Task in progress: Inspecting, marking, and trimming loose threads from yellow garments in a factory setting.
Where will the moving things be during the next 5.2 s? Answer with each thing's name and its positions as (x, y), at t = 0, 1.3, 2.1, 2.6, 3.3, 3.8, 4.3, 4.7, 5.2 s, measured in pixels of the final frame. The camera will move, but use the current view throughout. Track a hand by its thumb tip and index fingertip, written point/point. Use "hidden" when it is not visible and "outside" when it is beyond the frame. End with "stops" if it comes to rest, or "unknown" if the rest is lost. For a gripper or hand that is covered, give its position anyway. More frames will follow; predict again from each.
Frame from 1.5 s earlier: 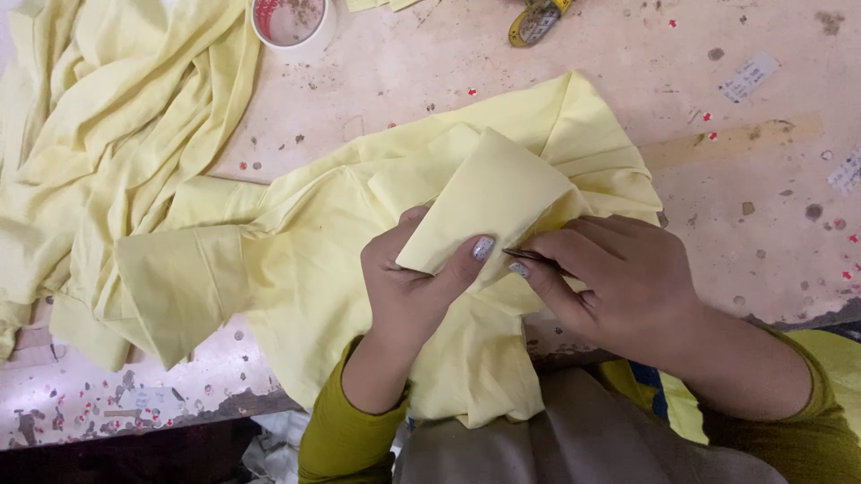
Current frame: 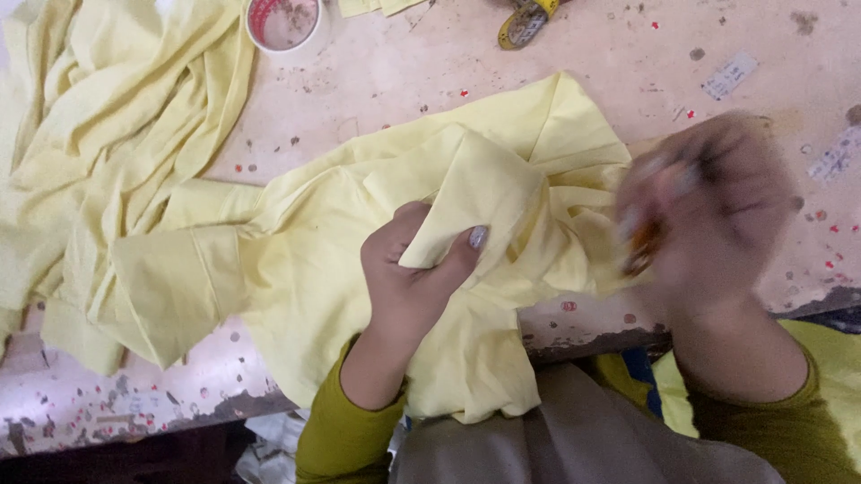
thread snips with black blades: (643, 246) (542, 243) (555, 246) (540, 243) (536, 245) (528, 248) (535, 249) (535, 244) (595, 207)
left hand: (476, 233)/(454, 253) (480, 236)/(465, 223) (471, 232)/(458, 227) (474, 233)/(457, 233) (477, 235)/(461, 230) (476, 232)/(456, 240) (470, 231)/(457, 238) (475, 233)/(459, 242) (467, 226)/(460, 232)
right hand: (626, 184)/(633, 192) (538, 239)/(540, 240) (537, 242)/(539, 240) (530, 242)/(536, 240) (526, 242)/(529, 243) (516, 246)/(514, 249) (530, 245)/(532, 245) (527, 241)/(532, 241) (577, 202)/(568, 209)

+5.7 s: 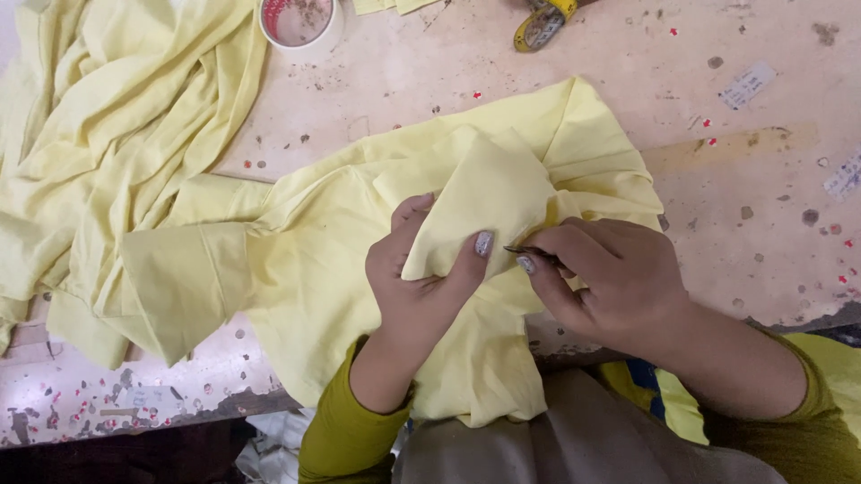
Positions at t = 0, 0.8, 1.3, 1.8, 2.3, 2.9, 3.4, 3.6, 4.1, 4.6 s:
thread snips with black blades: (542, 255) (541, 254) (626, 249) (563, 288) (601, 280) (562, 242) (562, 244) (558, 246) (556, 246) (598, 262)
left hand: (482, 235)/(469, 239) (483, 236)/(468, 245) (484, 232)/(476, 226) (494, 241)/(489, 244) (487, 239)/(478, 214) (485, 237)/(472, 232) (487, 237)/(472, 228) (490, 235)/(475, 239) (493, 234)/(483, 226) (501, 243)/(483, 227)
right hand: (536, 252)/(536, 247) (532, 251)/(535, 251) (598, 229)/(579, 237) (545, 256)/(529, 269) (546, 241)/(543, 240) (553, 239)/(562, 239) (552, 242)/(561, 239) (547, 244)/(558, 241) (548, 244)/(555, 243) (561, 241)/(560, 254)

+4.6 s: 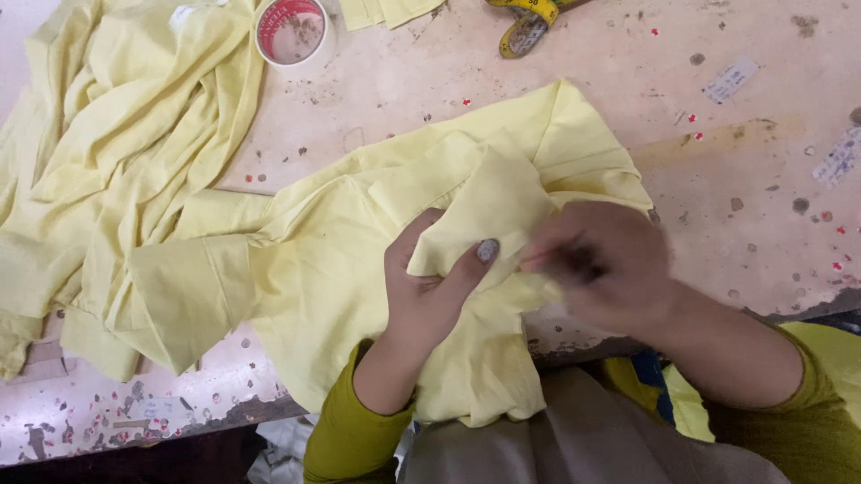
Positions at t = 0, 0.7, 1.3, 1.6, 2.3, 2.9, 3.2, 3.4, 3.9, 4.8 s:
pale yellow shirt with cuffed sleeves: (429, 247) (430, 246) (430, 239) (429, 240) (426, 247) (441, 255) (444, 259) (450, 257) (441, 256) (448, 251)
thread snips with black blades: (581, 261) (582, 245) (553, 246) (552, 242) (624, 228) (763, 143) (748, 114) (581, 159) (667, 191) (670, 211)
left hand: (488, 246)/(471, 232) (475, 251)/(454, 225) (477, 246)/(462, 237) (478, 247)/(462, 236) (472, 255)/(432, 218) (392, 231)/(388, 218) (398, 199)/(363, 178) (434, 204)/(418, 187) (458, 250)/(403, 171) (420, 223)/(385, 183)
right hand: (546, 243)/(545, 255) (570, 258)/(569, 250) (541, 243)/(553, 239) (542, 240)/(552, 239) (583, 236)/(593, 209) (697, 126)/(729, 109) (744, 76)/(684, 77) (560, 145)/(550, 114) (623, 166)/(617, 182) (632, 185)/(643, 235)

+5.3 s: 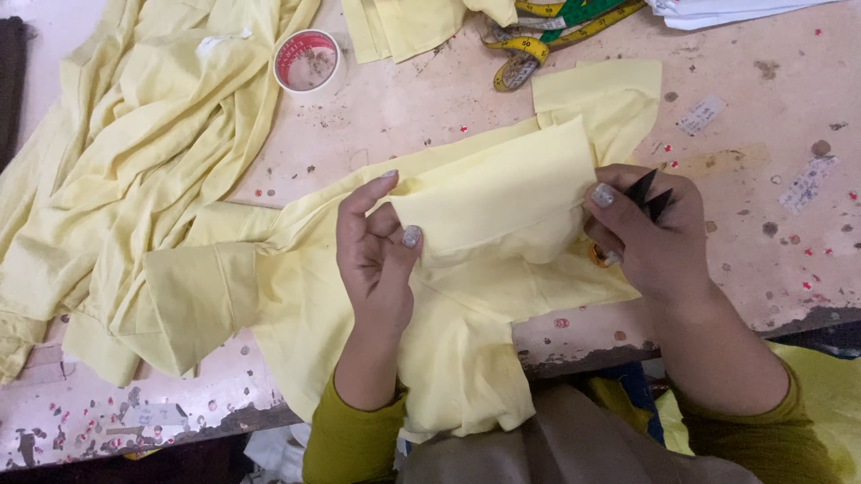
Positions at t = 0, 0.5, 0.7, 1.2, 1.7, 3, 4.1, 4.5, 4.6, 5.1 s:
thread snips with black blades: (635, 210) (631, 211) (635, 210) (628, 214) (632, 214) (527, 245) (524, 244) (522, 244) (522, 244) (521, 251)
left hand: (413, 228)/(397, 184) (461, 247)/(433, 252) (461, 250)/(439, 253) (477, 272)/(462, 266) (466, 265)/(456, 258) (474, 251)/(472, 239) stops
right hand: (594, 186)/(605, 230) (582, 183)/(579, 205) (588, 176)/(577, 206) (576, 191)/(571, 216) (587, 194)/(575, 210) (520, 241)/(524, 247) (513, 239)/(517, 241) (513, 239)/(515, 241) (512, 238)/(516, 242) (507, 249)/(507, 254)

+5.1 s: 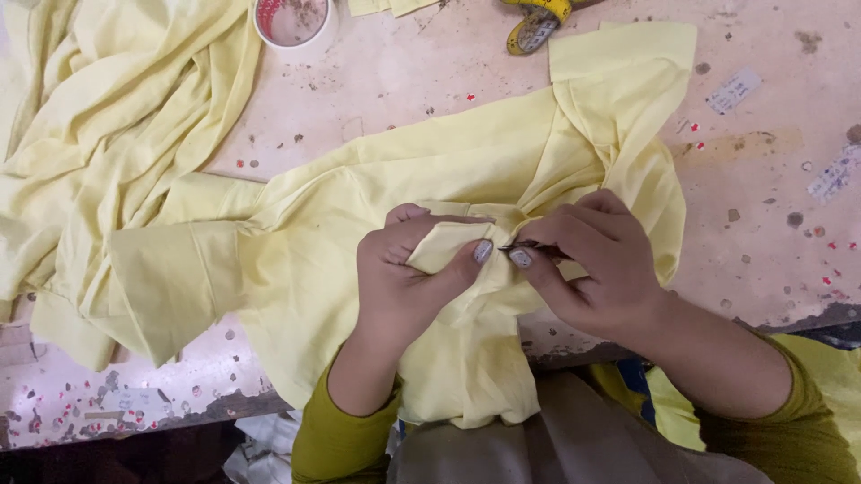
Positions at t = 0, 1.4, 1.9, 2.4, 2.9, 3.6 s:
thread snips with black blades: (538, 247) (541, 236) (542, 232) (544, 228) (596, 234) (653, 193)
left hand: (484, 246)/(481, 230) (484, 239)/(483, 228) (483, 239)/(485, 228) (488, 234)/(487, 221) (489, 236)/(488, 225) (485, 249)/(469, 249)
right hand: (523, 244)/(523, 250) (535, 230)/(537, 235) (536, 225)/(535, 230) (535, 220)/(535, 224) (539, 256)/(560, 214) (611, 168)/(614, 202)

